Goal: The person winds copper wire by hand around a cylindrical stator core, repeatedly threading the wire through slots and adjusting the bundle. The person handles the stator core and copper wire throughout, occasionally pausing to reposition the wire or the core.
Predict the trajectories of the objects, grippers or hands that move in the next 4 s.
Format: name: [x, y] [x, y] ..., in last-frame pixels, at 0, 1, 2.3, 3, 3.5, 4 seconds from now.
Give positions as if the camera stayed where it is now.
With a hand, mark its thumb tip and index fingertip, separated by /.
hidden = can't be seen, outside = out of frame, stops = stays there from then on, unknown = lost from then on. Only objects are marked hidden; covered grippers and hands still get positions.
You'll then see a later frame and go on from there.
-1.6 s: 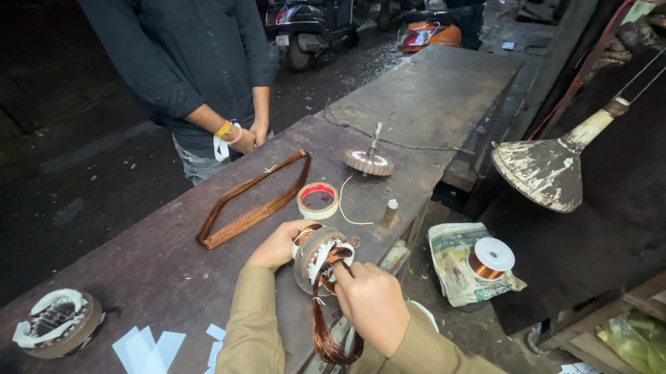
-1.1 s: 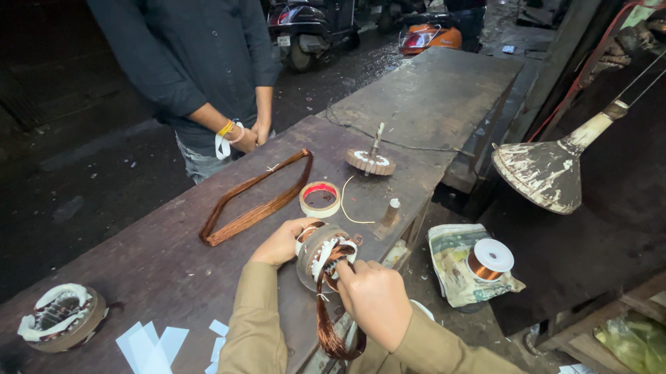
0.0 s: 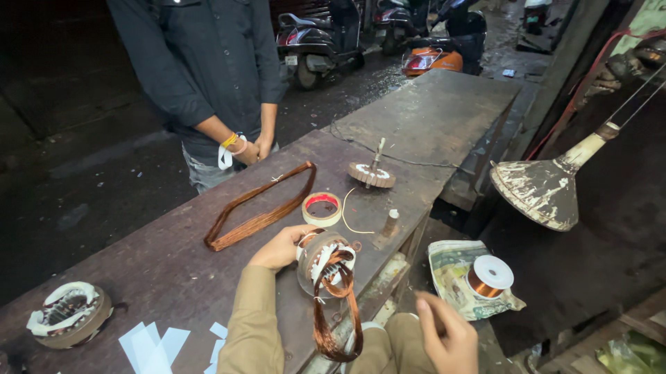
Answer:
left hand: [327, 254]/[336, 230] [241, 353]/[219, 350] outside outside outside outside
right hand: [420, 306]/[419, 296] outside outside unknown

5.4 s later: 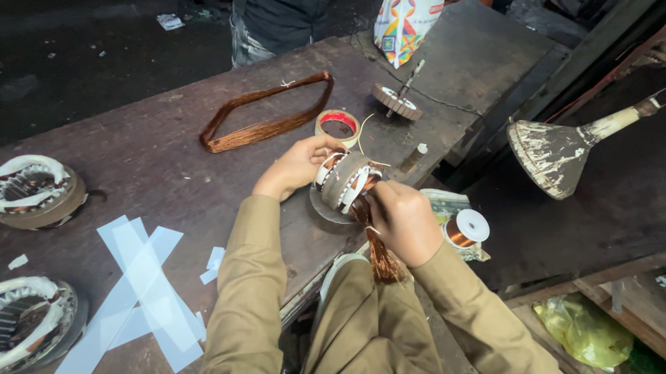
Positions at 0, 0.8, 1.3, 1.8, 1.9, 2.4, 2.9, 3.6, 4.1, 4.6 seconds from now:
cylindrical stator core with white insulation: [344, 184] [351, 177] [350, 177] [353, 176] [352, 176] [356, 177] [358, 175] [363, 176] [362, 182] [363, 184]
copper wire coil bundle: [376, 241] [390, 234] [389, 233] [392, 231] [391, 232] [392, 236] [386, 240] [387, 238] [374, 243] [372, 239]
left hand: [340, 171]/[346, 150] [352, 177]/[362, 160] [349, 174]/[359, 159] [353, 176]/[362, 160] [354, 177]/[363, 159] [359, 171]/[367, 159] [363, 170]/[369, 153] [357, 172]/[369, 154] [347, 156]/[349, 152] [339, 151]/[346, 145]
right hand: [371, 203]/[379, 200] [382, 195]/[389, 187] [378, 190]/[383, 184] [383, 194]/[384, 178] [382, 195]/[382, 179] [397, 184]/[402, 185] [384, 186]/[394, 181] [383, 188]/[379, 132] [386, 195]/[382, 142] [391, 197]/[382, 142]

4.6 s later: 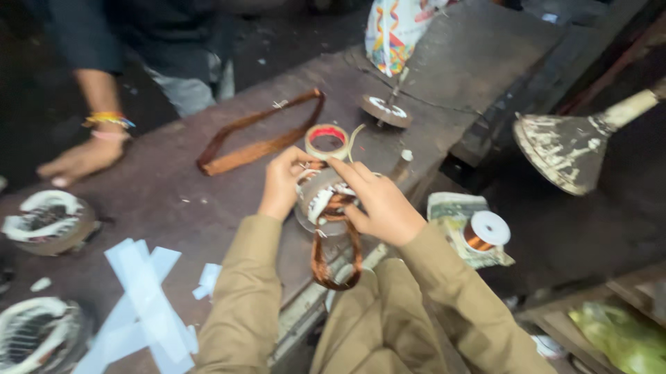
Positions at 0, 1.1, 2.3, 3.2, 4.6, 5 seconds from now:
cylindrical stator core with white insulation: [325, 197] [328, 196] [330, 199] [351, 204] [359, 202] [337, 213]
copper wire coil bundle: [336, 249] [329, 256] [338, 260] [351, 270] [356, 268] [328, 275]
left hand: [310, 166]/[316, 160] [328, 165]/[333, 156] [323, 174]/[333, 161] [352, 242]/[341, 228] [365, 239]/[358, 223] [334, 246]/[313, 173]
right hand: [348, 208]/[332, 156] [358, 241]/[329, 217] [351, 240]/[348, 221] [370, 242]/[365, 225] [373, 236]/[373, 225] [344, 231]/[361, 185]

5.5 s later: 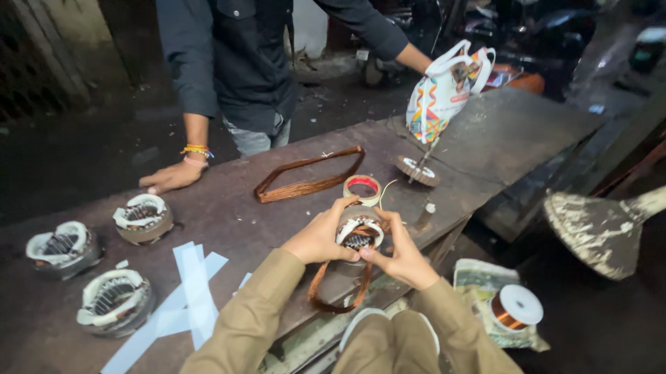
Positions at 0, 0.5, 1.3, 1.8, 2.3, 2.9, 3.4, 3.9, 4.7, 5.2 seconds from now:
cylindrical stator core with white insulation: [359, 232] [365, 231] [373, 229] [369, 231] [363, 226] stops
copper wire coil bundle: [339, 280] [349, 282] [368, 285] [371, 288] [369, 259] [376, 249] [389, 249] [391, 240] [398, 252] [393, 243]
left hand: [355, 260]/[356, 197] [361, 258]/[361, 196] [370, 252]/[365, 196] [374, 257]/[359, 199] [352, 204]/[360, 197] [345, 219]/[358, 204] [352, 217]/[355, 214] [357, 225]/[364, 218] stops
right hand: [363, 253]/[378, 213] [368, 254]/[378, 213] [376, 252]/[386, 207] [376, 252]/[382, 204] [344, 272]/[352, 263] [369, 257]/[363, 265] [378, 263]/[379, 274] [389, 248]/[390, 260] [407, 285]/[411, 285] [398, 258]/[396, 268]

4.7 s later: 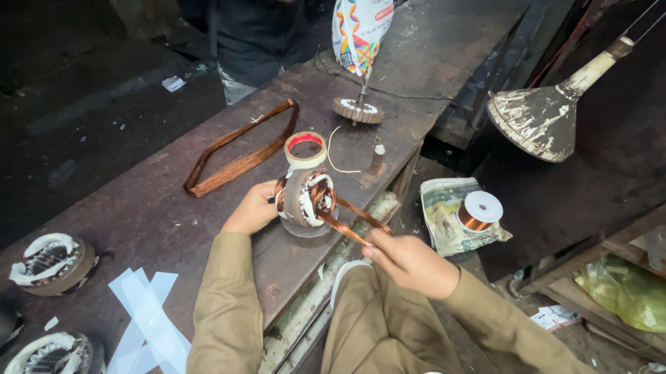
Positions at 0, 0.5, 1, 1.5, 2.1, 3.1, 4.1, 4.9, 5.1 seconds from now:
cylindrical stator core with white insulation: [307, 197] [308, 199] [306, 199] [300, 203] [279, 219] [300, 200] [308, 196] [304, 199] [301, 199]
copper wire coil bundle: [351, 220] [342, 210] [349, 216] [336, 216] [341, 230] [347, 231] [360, 235] [351, 239] [350, 237]
left hand: [299, 203]/[305, 191] [302, 199]/[308, 189] [303, 203]/[309, 191] [299, 203]/[305, 189] [281, 220]/[287, 203] [301, 205]/[307, 188] [309, 199]/[314, 182] [305, 206]/[312, 188] [305, 205]/[311, 187]
right hand: [368, 253]/[373, 250] [352, 227]/[353, 236] [367, 239]/[371, 246] [340, 243]/[337, 235] [356, 266]/[360, 254] [373, 269]/[376, 276] [393, 276]/[390, 267] [375, 286]/[372, 274] [379, 286]/[370, 268]

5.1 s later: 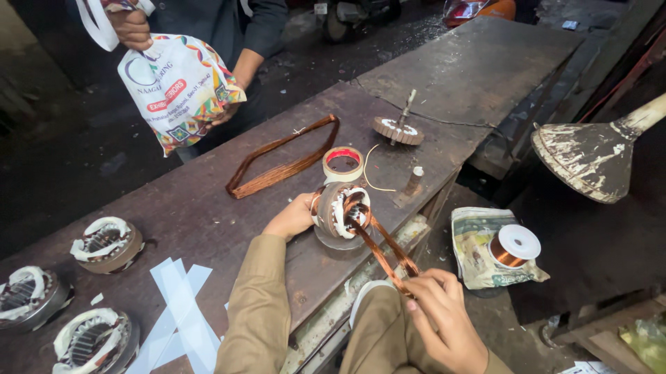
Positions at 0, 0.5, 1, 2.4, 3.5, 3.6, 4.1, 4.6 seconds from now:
left hand: [344, 217]/[351, 200] [342, 216]/[350, 201] [344, 215]/[351, 201] [342, 212]/[347, 203] [346, 214]/[352, 202] [346, 216]/[353, 201] [342, 210]/[337, 198] [336, 203]/[340, 195]
right hand: [413, 307]/[405, 287] [415, 300]/[409, 287] [419, 309]/[414, 276] [459, 325]/[448, 320] [389, 221]/[394, 180] [364, 209]/[362, 170] [351, 210]/[325, 189] [348, 202]/[325, 187]

